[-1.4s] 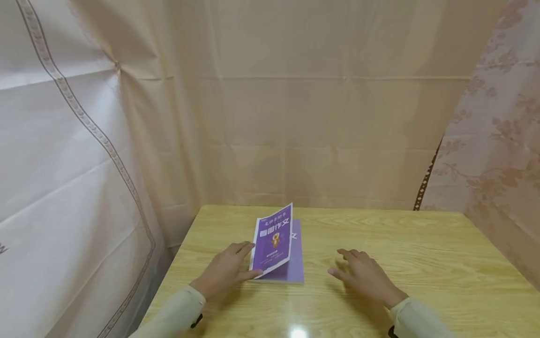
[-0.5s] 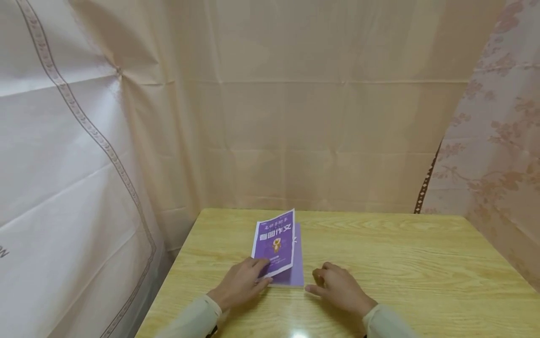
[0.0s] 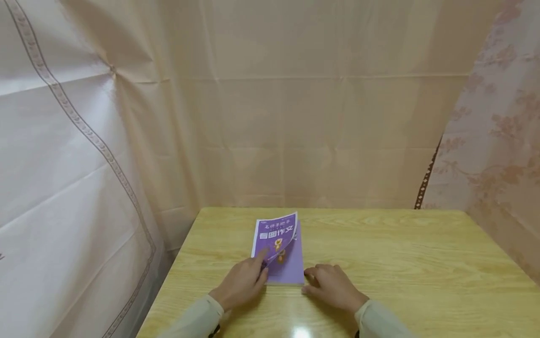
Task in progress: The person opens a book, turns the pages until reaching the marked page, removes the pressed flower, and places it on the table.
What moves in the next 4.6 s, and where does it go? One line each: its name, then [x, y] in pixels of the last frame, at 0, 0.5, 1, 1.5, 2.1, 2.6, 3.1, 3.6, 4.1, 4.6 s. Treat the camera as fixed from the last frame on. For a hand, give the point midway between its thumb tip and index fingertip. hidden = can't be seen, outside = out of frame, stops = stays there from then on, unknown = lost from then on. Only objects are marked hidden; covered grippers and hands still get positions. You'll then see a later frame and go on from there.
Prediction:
purple paperback book: [277, 250] [273, 249] [266, 249] [261, 249] stops
left hand: [269, 258] [251, 243] [247, 260] [253, 265] [253, 264] [252, 265] [254, 267] [262, 272] [261, 269] [250, 249]
right hand: [304, 282] [304, 282] [304, 281] [297, 275] [296, 276] [296, 279] [301, 276] [299, 274] [294, 264] [296, 274]

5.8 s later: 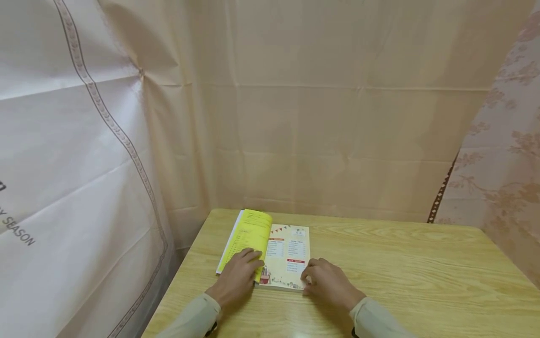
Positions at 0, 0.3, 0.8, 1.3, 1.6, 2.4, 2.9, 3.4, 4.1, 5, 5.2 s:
left hand: [261, 266] [263, 268] [264, 268] [271, 273] [268, 273] [257, 247] [254, 241] [254, 255] [264, 270] [261, 251] [260, 248]
right hand: [303, 287] [303, 286] [304, 282] [303, 278] [301, 271] [302, 285] [302, 287] [302, 288] [303, 281] [304, 273] [304, 283]

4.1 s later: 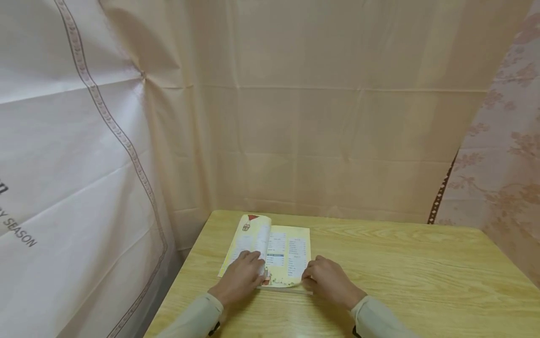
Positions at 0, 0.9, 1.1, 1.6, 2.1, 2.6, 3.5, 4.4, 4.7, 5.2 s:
left hand: [265, 270] [262, 251] [260, 248] [263, 264] [263, 269] [271, 286] [262, 250] [264, 268] [267, 273] [271, 272]
right hand: [304, 282] [304, 273] [304, 284] [303, 288] [304, 285] [304, 278] [303, 282] [304, 286] [305, 281] [303, 267]

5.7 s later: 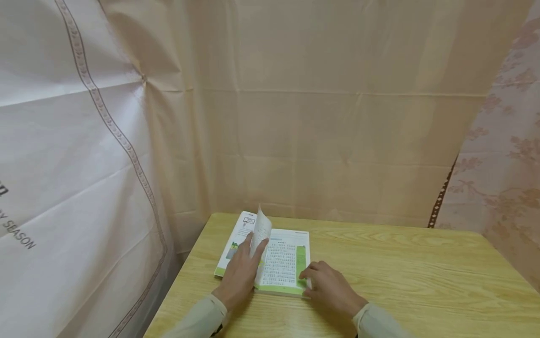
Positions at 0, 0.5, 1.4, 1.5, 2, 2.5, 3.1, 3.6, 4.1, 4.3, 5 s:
left hand: [262, 249] [255, 265] [269, 283] [269, 284] [260, 255] [259, 259] [261, 270] [260, 272] [269, 283] [269, 281] [262, 251]
right hand: [302, 287] [302, 292] [303, 282] [302, 279] [303, 275] [302, 293] [303, 293] [304, 294] [306, 284] [304, 279] [303, 291]

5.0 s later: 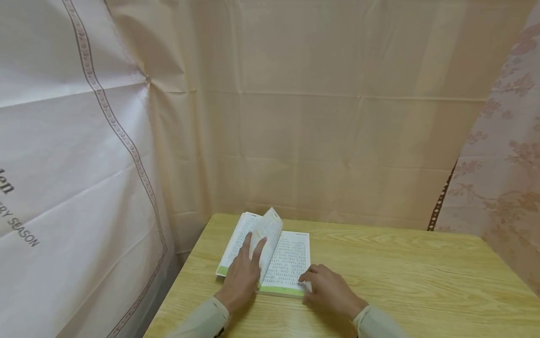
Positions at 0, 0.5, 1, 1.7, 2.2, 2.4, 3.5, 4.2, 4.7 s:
left hand: [262, 251] [261, 273] [262, 273] [270, 279] [267, 256] [266, 261] [266, 276] [271, 283] [265, 270]
right hand: [303, 292] [303, 294] [305, 290] [304, 275] [303, 286] [302, 292] [305, 290] [305, 282] [303, 279]

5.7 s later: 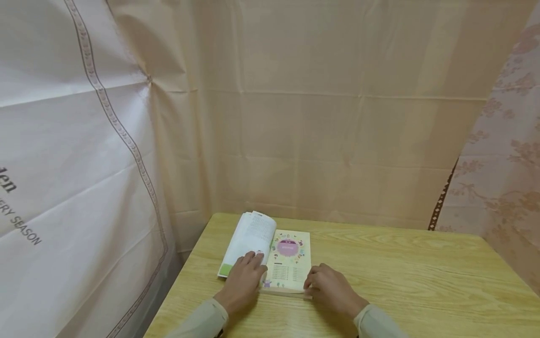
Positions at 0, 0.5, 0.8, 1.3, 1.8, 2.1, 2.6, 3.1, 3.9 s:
left hand: [262, 272] [264, 275] [271, 290] [270, 277] [262, 254] [262, 254] [257, 253] [264, 273] [271, 280]
right hand: [305, 292] [306, 289] [306, 284] [305, 270] [304, 285] [304, 291] [304, 293] [307, 290] [306, 279]

